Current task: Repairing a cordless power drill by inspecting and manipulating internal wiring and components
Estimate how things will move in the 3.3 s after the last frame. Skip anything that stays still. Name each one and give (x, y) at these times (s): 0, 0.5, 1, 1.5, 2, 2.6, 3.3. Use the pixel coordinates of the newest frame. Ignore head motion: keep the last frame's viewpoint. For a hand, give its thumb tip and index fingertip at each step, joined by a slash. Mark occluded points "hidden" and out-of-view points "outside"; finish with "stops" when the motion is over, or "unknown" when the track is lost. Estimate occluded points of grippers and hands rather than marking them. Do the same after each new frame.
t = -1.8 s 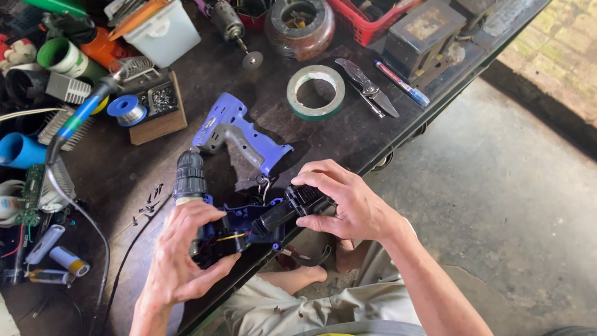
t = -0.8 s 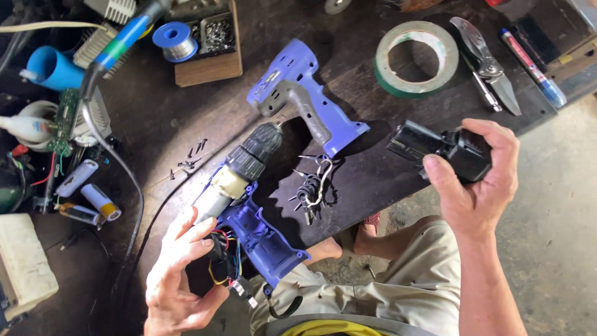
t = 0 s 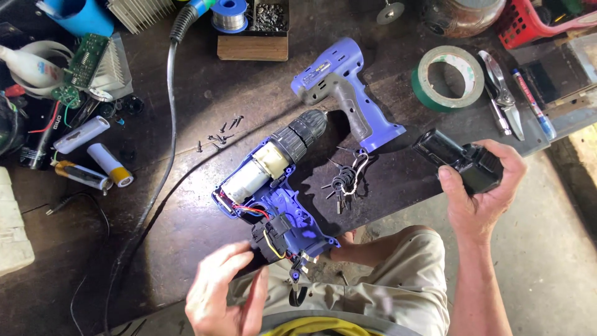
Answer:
left hand: (264, 269)/(249, 253) (284, 260)/(260, 227) (279, 260)/(258, 226) (286, 246)/(264, 222) (296, 264)/(296, 233) (297, 262)/(300, 237) (297, 262)/(299, 238)
right hand: (447, 168)/(488, 148) (445, 169)/(493, 147) (469, 215)/(531, 206) (328, 267)/(334, 238) (324, 261)/(326, 238) (319, 260)/(320, 239) (318, 269)/(315, 235)

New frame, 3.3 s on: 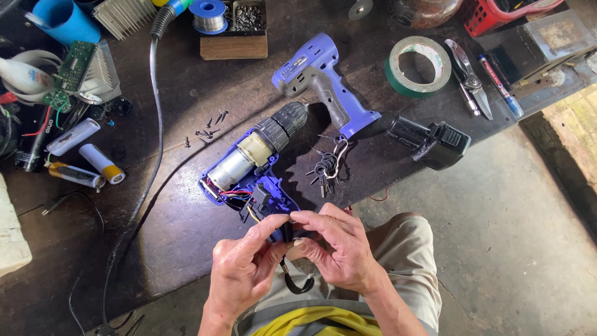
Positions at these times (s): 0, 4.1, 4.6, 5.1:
opened blue drill with motor and wired switch: (251, 172) (247, 164) (244, 162) (251, 157)
pliers with green and yellow handles: hidden hidden (476, 227) (387, 243)
left hand: (282, 242)/(282, 218) (278, 244)/(266, 222) (276, 236)/(275, 201) (277, 223)/(275, 190)

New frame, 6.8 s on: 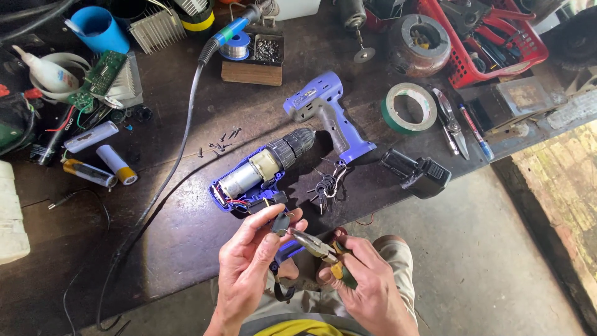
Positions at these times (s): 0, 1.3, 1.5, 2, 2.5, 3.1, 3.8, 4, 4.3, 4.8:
pliers with green and yellow handles: (329, 257) (326, 297) (316, 296) (312, 289) (313, 289) (314, 289) (315, 288) (316, 287) (327, 288) (334, 256)
left hand: (273, 239)/(281, 208) (284, 250)/(282, 228) (284, 237)/(287, 225) (288, 237)/(285, 230) (288, 239)/(285, 235) (290, 239)/(285, 241) (291, 241)/(285, 242) (289, 240)/(284, 239) (284, 239)/(283, 229) (282, 240)/(282, 228)
right hand: (324, 273)/(334, 262) (321, 318)/(306, 325) (315, 318)/(302, 332) (310, 307)/(300, 328) (313, 303)/(300, 328) (312, 301)/(302, 321) (313, 303)/(302, 322) (314, 303)/(303, 324) (320, 300)/(326, 290) (338, 256)/(342, 248)

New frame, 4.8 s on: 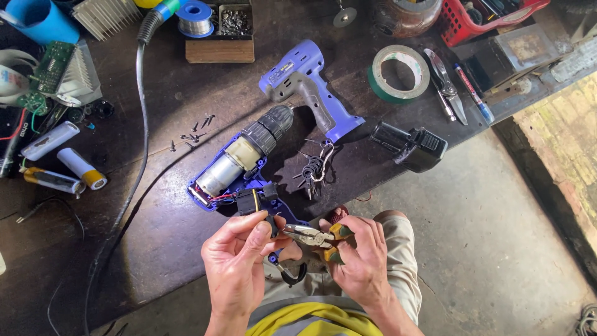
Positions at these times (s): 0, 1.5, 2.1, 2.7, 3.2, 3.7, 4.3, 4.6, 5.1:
pliers with green and yellow handles: (324, 240) (323, 241) (321, 243) (351, 262) (334, 244) (322, 246) (340, 245) (334, 239) (307, 274)
left hand: (265, 230)/(264, 218) (275, 232)/(270, 221) (274, 230)/(269, 222) (270, 239)/(271, 229) (271, 242)/(273, 229) (274, 240)/(275, 226) (272, 249)/(268, 220) (257, 251)/(264, 220) (251, 252)/(262, 223)
right hand: (328, 240)/(332, 230) (350, 252)/(342, 226) (338, 262)/(342, 238) (339, 256)/(343, 247) (295, 237)/(290, 232) (289, 237)/(285, 231) (314, 247)/(306, 233) (337, 245)/(350, 245) (304, 298)/(312, 318)

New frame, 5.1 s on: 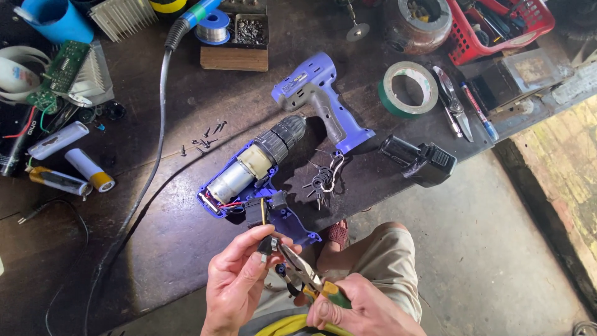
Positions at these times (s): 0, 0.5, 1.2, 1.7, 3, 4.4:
pliers with green and yellow handles: (313, 283) (312, 283) (316, 262) stops
right hand: (310, 306)/(316, 328) (319, 307)/(313, 326) (320, 285)/(331, 272) (333, 285)/(331, 268) (340, 288)/(338, 274) (324, 280)/(328, 269)

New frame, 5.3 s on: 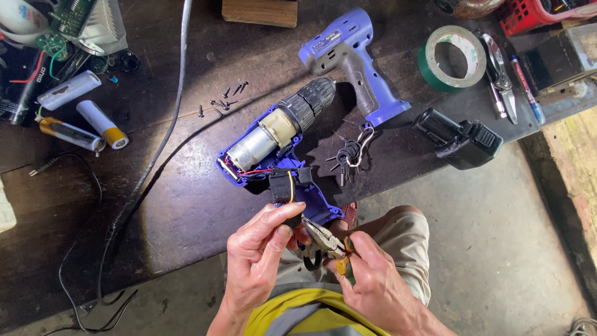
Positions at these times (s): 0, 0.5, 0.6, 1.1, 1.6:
pliers with green and yellow handles: (334, 247) (334, 249) (334, 248) (350, 254) (404, 193)
right hand: (333, 263)/(352, 268) (331, 264)/(351, 269) (333, 264)/(351, 269) (342, 273)/(341, 263) (390, 213)/(402, 213)

